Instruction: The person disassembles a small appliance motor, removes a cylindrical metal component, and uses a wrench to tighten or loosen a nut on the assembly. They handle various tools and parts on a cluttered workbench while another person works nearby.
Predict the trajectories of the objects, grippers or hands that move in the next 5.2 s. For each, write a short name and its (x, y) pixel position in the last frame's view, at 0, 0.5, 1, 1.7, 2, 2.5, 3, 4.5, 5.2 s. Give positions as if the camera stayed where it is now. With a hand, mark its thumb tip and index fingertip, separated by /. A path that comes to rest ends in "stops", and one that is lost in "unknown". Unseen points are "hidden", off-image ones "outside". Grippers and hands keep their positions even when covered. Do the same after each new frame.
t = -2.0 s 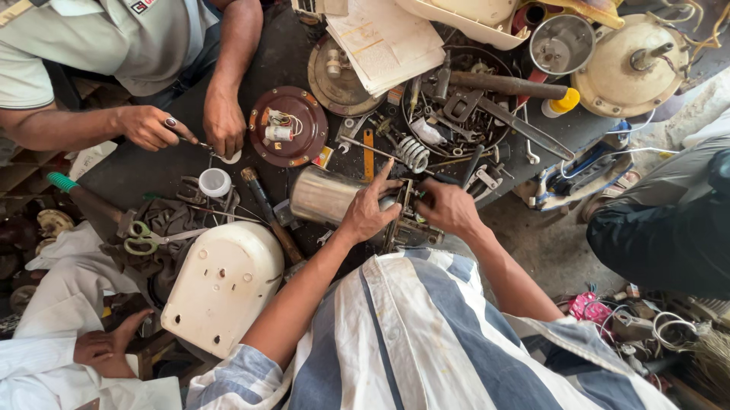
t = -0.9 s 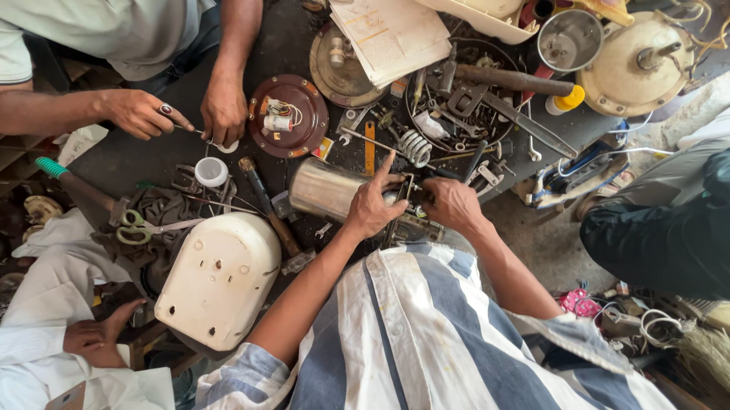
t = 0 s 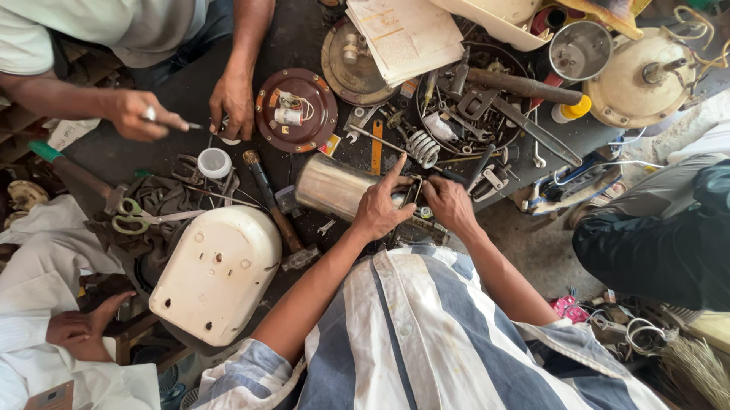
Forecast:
small metal wrench: hidden hidden hidden hidden hidden hidden hidden (483, 184) (440, 218)
left hand: (413, 208)/(400, 152) (416, 208)/(402, 152) (416, 209)/(404, 152) (427, 205)/(414, 155) (430, 203)/(414, 157) (418, 223)/(406, 174) (418, 223)/(403, 177) (413, 227)/(389, 183) (413, 221)/(391, 179)
right hand: (425, 181)/(428, 195) (426, 196)/(434, 184) (425, 183)/(428, 193) (433, 183)/(435, 186) (438, 197)/(445, 191) (432, 212)/(437, 205) (428, 215)/(434, 210) (486, 182)/(481, 169) (461, 227)/(451, 227)

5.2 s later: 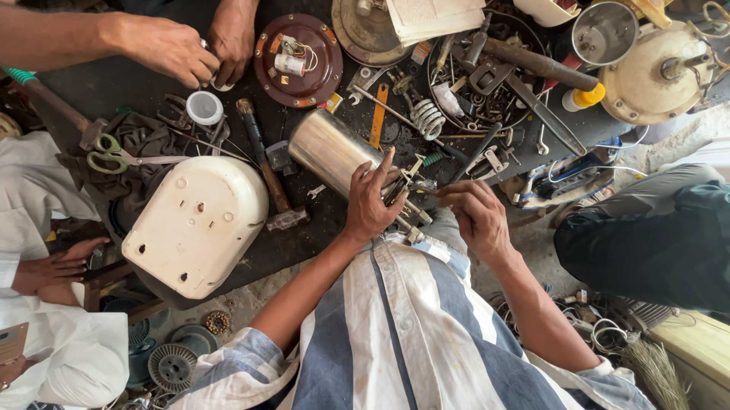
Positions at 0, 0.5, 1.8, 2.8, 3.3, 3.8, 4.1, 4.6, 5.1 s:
small metal wrench: (435, 191) (413, 218) hidden (438, 169) (415, 208) (430, 205) (446, 169) (450, 175) (431, 214)
right hand: (455, 203)/(445, 202) (419, 227)/(412, 224) (423, 213)/(426, 211) (464, 145)/(454, 151) (416, 217)/(418, 212) (424, 200)/(422, 195) (452, 154)/(448, 159) (472, 166)/(461, 166) (423, 210)/(424, 203)

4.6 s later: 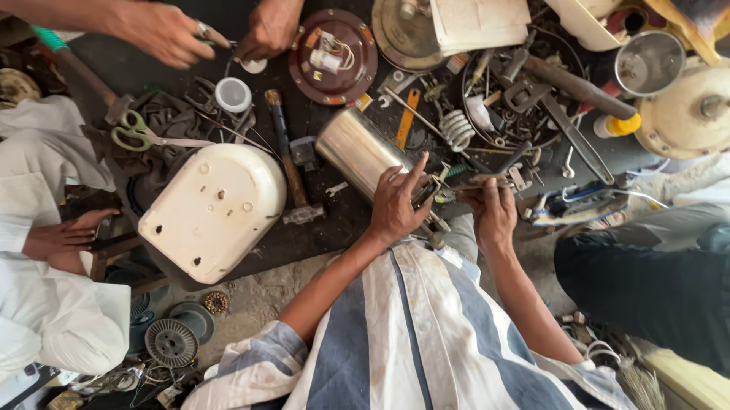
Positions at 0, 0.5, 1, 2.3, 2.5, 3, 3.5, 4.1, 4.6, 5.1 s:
small metal wrench: (470, 187) (449, 225) (466, 204) (442, 211) (439, 202) (463, 206) hidden hidden (465, 164) (453, 158)
left hand: (430, 199)/(423, 152) (433, 195)/(425, 150) (433, 199)/(426, 152) (433, 192)/(425, 146) (435, 190)/(427, 144) (436, 191)/(437, 140) (444, 201)/(439, 140) (435, 185)/(439, 157) (433, 194)/(440, 141) (419, 205)/(422, 147)
right hand: (493, 181)/(482, 179) (441, 220)/(443, 213) (461, 194)/(457, 193) (436, 222)/(437, 210) (434, 230)/(433, 213) (450, 199)/(456, 194) (457, 193)/(455, 182) (464, 177)/(484, 178) (469, 167)/(478, 164) (463, 164)/(470, 157)

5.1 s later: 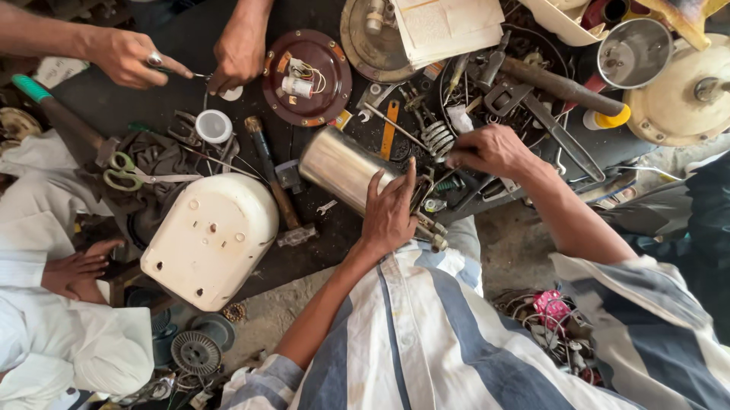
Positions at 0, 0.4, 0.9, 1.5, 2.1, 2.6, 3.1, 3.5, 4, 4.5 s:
steel cylindrical tank assembly: (355, 178) (351, 178) (351, 176) (351, 177) (350, 179) (354, 179) (354, 174) (353, 174) (417, 206) (421, 186)
left hand: (411, 212)/(407, 158) (405, 223)/(398, 170) (405, 218)/(400, 169) (407, 218)/(401, 170) (405, 230)/(405, 180) (411, 221)/(407, 171) (427, 225)/(406, 168) (415, 204)/(411, 148) (391, 194)/(370, 115) (410, 160)/(374, 109)
right hand: (452, 167)/(459, 157) (458, 193)/(461, 180) (460, 196)/(450, 183) (454, 196)/(465, 185) (461, 201)/(466, 194) (455, 187)/(468, 173) (457, 189)/(457, 177) (447, 178)/(449, 167) (420, 145)/(425, 127) (425, 126)/(439, 103)

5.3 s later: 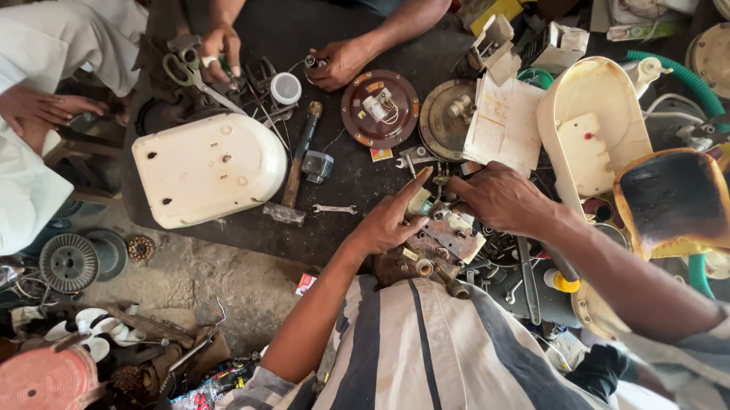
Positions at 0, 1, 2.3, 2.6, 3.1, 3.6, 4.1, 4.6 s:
steel cylindrical tank assembly: (428, 243) (432, 240) (436, 245) (438, 238) (440, 249) (435, 243) (429, 229) (416, 206)
left hand: (426, 223)/(427, 165) (430, 222)/(432, 165) (438, 225)/(442, 166) (436, 220)/(440, 160) (445, 235)/(450, 177) (436, 223)/(440, 163) (436, 200)/(434, 143) (414, 172)/(408, 124)
right hand: (453, 209)/(457, 194) (456, 208)/(466, 192) (463, 218)/(474, 205) (457, 211)/(465, 190) (470, 218)/(487, 196) (466, 190)/(484, 182) (493, 208)/(498, 194) (456, 272)/(450, 266)

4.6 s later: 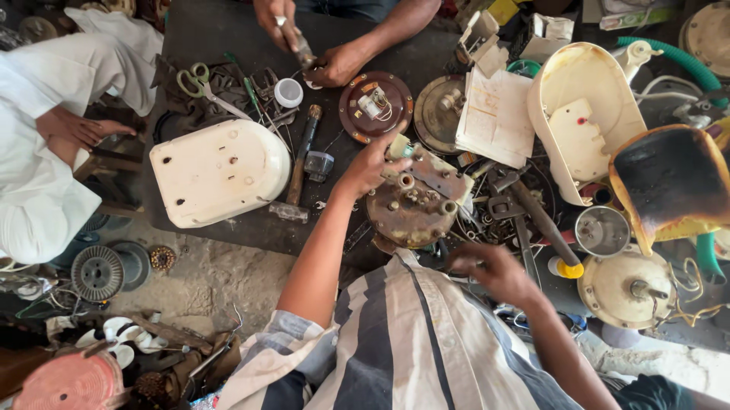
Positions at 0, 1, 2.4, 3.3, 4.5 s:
steel cylindrical tank assembly: (415, 199) (442, 206) (422, 218) (443, 240) (445, 226)
left hand: (411, 165)/(404, 121) (437, 165)/(426, 124) (420, 180)/(411, 138) (407, 228)/(409, 174) (279, 215)/(304, 200)
right hand: (456, 260)/(451, 256) (424, 258)/(444, 230) (419, 294)/(434, 279) (457, 249)/(488, 234) (476, 229)/(487, 216)

